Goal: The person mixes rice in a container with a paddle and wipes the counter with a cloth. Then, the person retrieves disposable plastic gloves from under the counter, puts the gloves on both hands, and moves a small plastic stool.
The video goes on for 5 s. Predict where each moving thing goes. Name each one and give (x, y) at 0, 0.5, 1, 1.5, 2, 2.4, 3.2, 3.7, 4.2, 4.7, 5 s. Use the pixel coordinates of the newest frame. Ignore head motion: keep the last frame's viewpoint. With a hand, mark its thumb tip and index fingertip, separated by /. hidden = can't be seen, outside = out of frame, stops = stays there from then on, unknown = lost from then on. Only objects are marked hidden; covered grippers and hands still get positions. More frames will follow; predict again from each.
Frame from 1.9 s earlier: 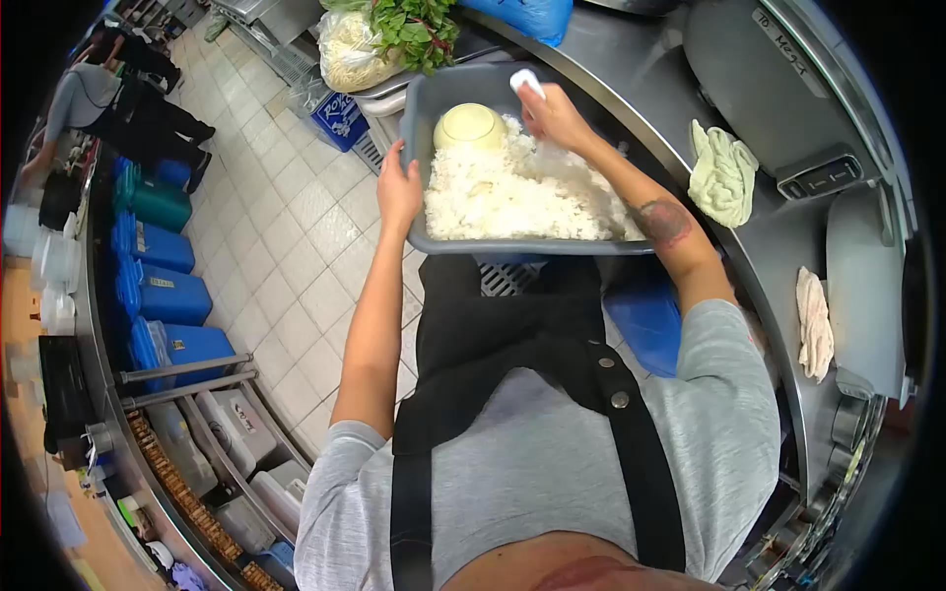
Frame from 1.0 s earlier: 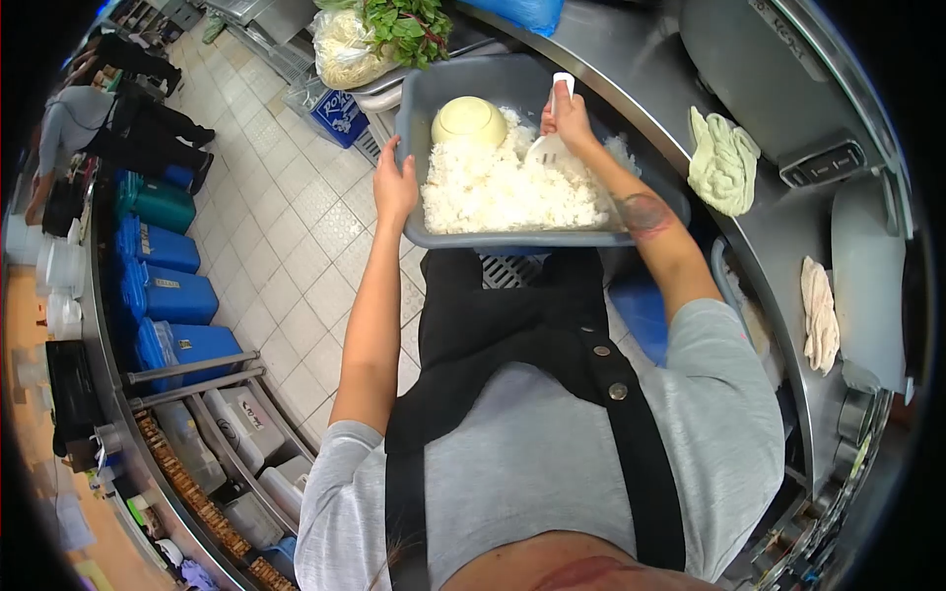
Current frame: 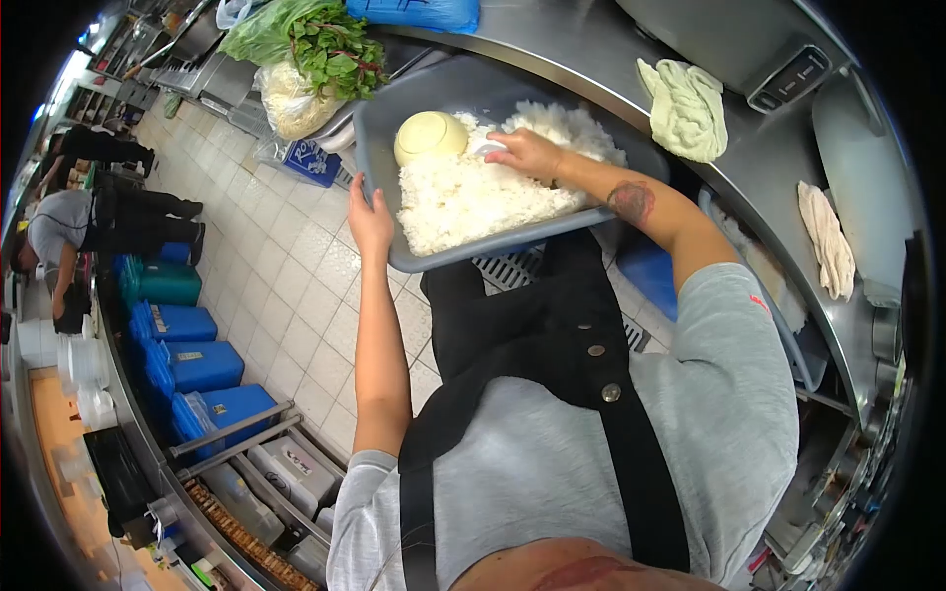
white rice paddle: (498, 152) (532, 166) (524, 99) (509, 118) (557, 120) (491, 122) (471, 113) (538, 142) (539, 160) (518, 157) (472, 133)
right hand: (487, 153)/(485, 144) (515, 168)/(511, 161) (518, 94)/(510, 88) (496, 119)/(495, 109) (548, 109)/(558, 107) (477, 91)/(474, 99) (444, 70)/(452, 89) (507, 103)/(516, 125) (513, 122)/(520, 144) (495, 131)/(502, 154) (458, 77)/(456, 111)

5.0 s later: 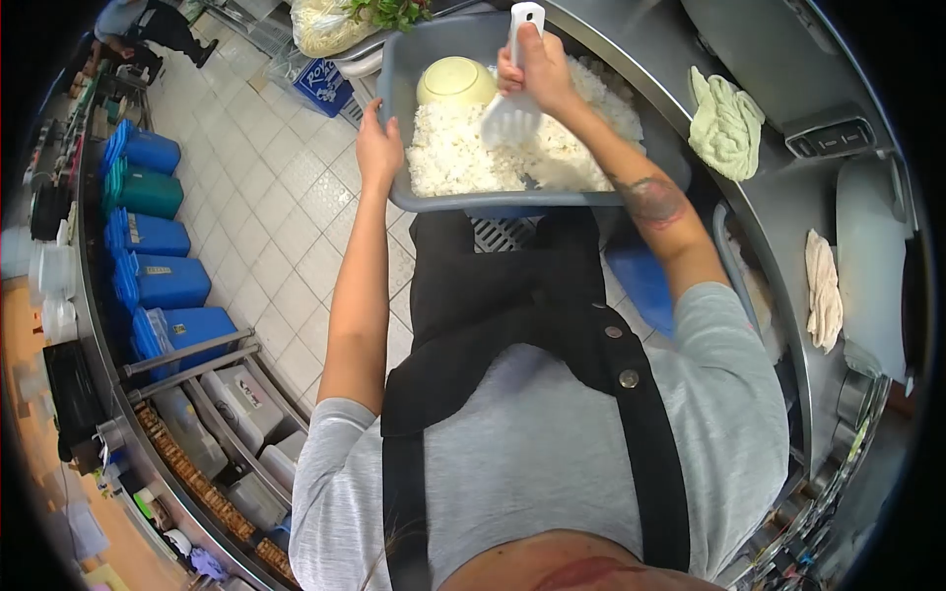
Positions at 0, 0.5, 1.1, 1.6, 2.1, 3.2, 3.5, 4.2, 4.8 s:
white rice paddle: (517, 81) (525, 103) (511, 91) (515, 128) (511, 133) (520, 101) (445, 83) (452, 101) (452, 80)
right hand: (520, 24)/(507, 56) (516, 44)/(514, 79) (511, 36)/(503, 78) (491, 89)/(503, 115) (493, 97)/(503, 125) (507, 64)/(507, 89) (433, 33)/(436, 73) (453, 65)/(448, 92) (460, 44)/(457, 68)

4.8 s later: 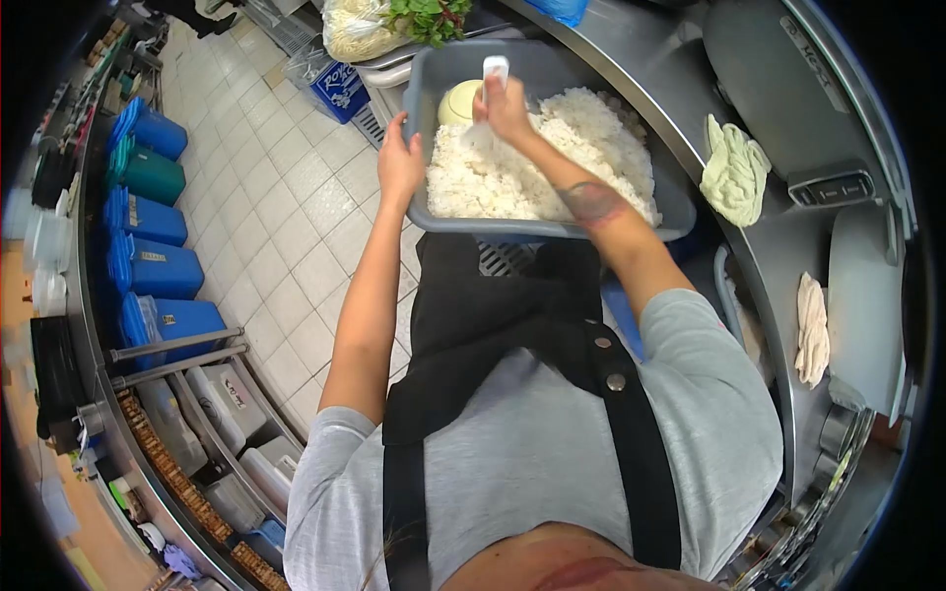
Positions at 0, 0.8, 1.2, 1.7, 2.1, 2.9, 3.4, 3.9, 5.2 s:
white rice paddle: (488, 106) (525, 170) (627, 155) (571, 126) (582, 164) (555, 123) stops
left hand: (417, 135)/(402, 114) (421, 138)/(408, 117) (419, 135)/(406, 115) (400, 229)/(383, 217) (455, 292)/(451, 279) (465, 285)/(463, 274) (630, 231)/(629, 215) (482, 204)/(479, 202) (492, 300)/(489, 286)
right hand: (498, 71)/(489, 93) (521, 158)/(510, 169) (648, 125)/(626, 132) (585, 76)/(572, 94) (606, 113)/(589, 135) (641, 106)/(592, 102) (697, 162)/(619, 108) (668, 216)/(647, 205) (625, 252)/(631, 252)

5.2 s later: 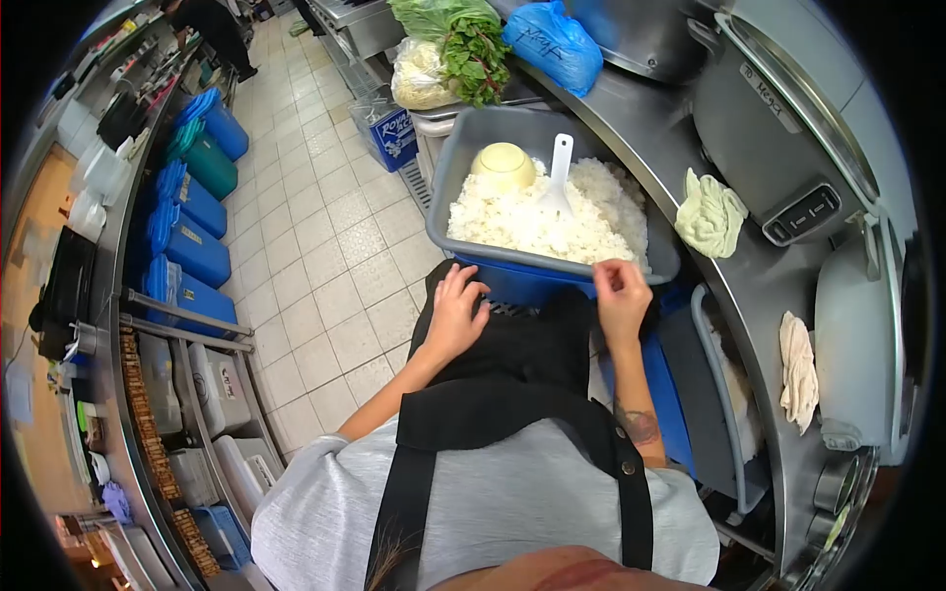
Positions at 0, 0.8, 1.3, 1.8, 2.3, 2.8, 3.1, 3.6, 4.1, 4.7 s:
pale green cloth: (711, 216) (700, 166) (615, 11) hidden hidden hidden hidden hidden hidden hidden
left hand: (484, 307)/(484, 292) (548, 252)/(572, 251) (723, 29)/(706, 37) unknown
right hand: (600, 269)/(605, 269) (702, 207)/(715, 197) (634, 111)/(628, 101) (491, 134)/(498, 117) (221, 223)/(230, 216) (248, 236)/(255, 238) (185, 307)/(192, 306) (153, 380)/(158, 386) (168, 376)/(169, 382) (170, 407)/(174, 403)

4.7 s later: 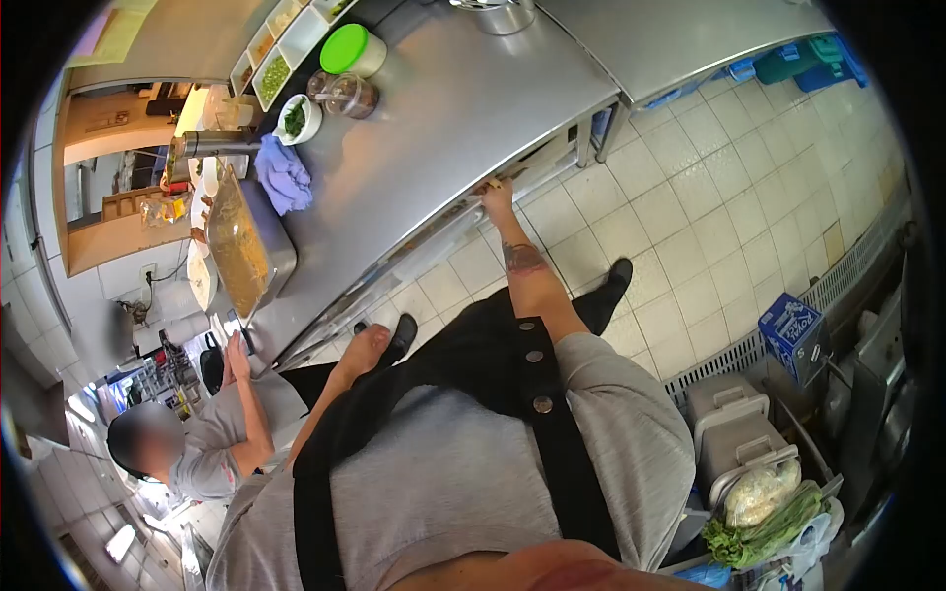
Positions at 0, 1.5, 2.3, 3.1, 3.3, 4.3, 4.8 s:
yellow packet of disposable gloves: hidden hidden hidden (518, 181) (518, 181) (567, 194) (599, 225)
left hand: (384, 338)/(385, 334) (483, 166)/(477, 145) (482, 170)/(471, 154) (484, 173)/(472, 161) (497, 212)/(490, 201) (514, 189)/(501, 181) (513, 165)/(498, 154)
right hand: (479, 179)/(487, 172) (495, 156)/(511, 152) (486, 174)/(489, 163) (527, 213)/(533, 213) (519, 178)/(523, 174) (598, 217)/(600, 195) (632, 254)/(634, 234)

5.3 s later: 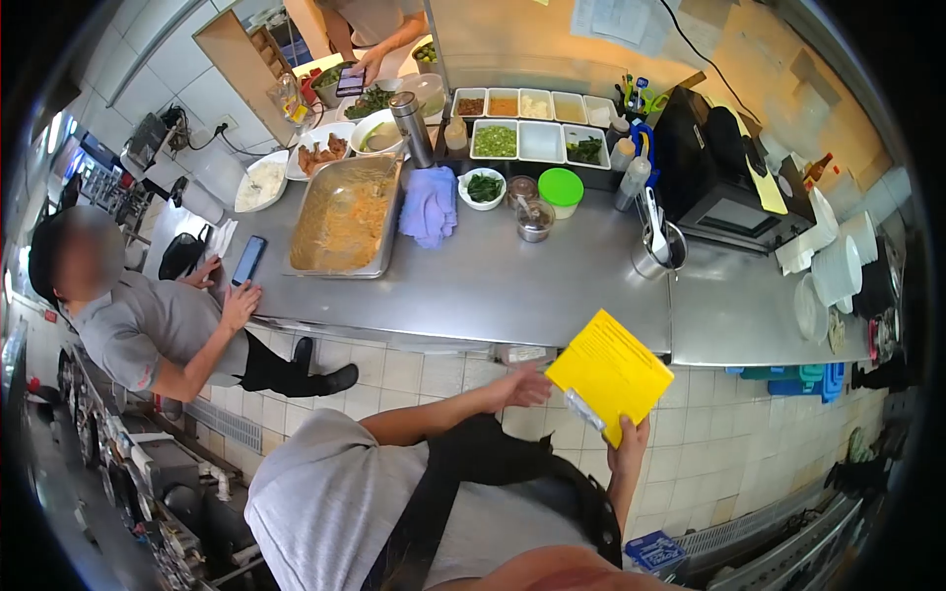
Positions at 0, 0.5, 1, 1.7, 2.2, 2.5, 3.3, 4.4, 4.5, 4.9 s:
yellow packet of disposable gloves: (609, 377) (577, 336) (591, 276) (601, 287) (593, 281) (594, 283) (592, 276) (587, 258) (582, 253) (577, 258)
left hand: (535, 370)/(549, 382) (540, 324)/(546, 317) (560, 292)/(558, 274) (395, 133)/(364, 121) (497, 175)/(494, 177) (527, 230)/(526, 226) (522, 227)/(521, 218) (549, 248)/(570, 225) (560, 290)/(588, 272) (562, 307)/(589, 289)
right hand: (621, 418)/(631, 399) (580, 377)/(578, 354) (611, 308)/(610, 292) (617, 317)/(647, 298) (605, 320)/(630, 303) (603, 320)/(615, 316) (598, 314)/(602, 313) (593, 304)/(596, 300) (594, 301)/(595, 297) (601, 293)/(600, 295)

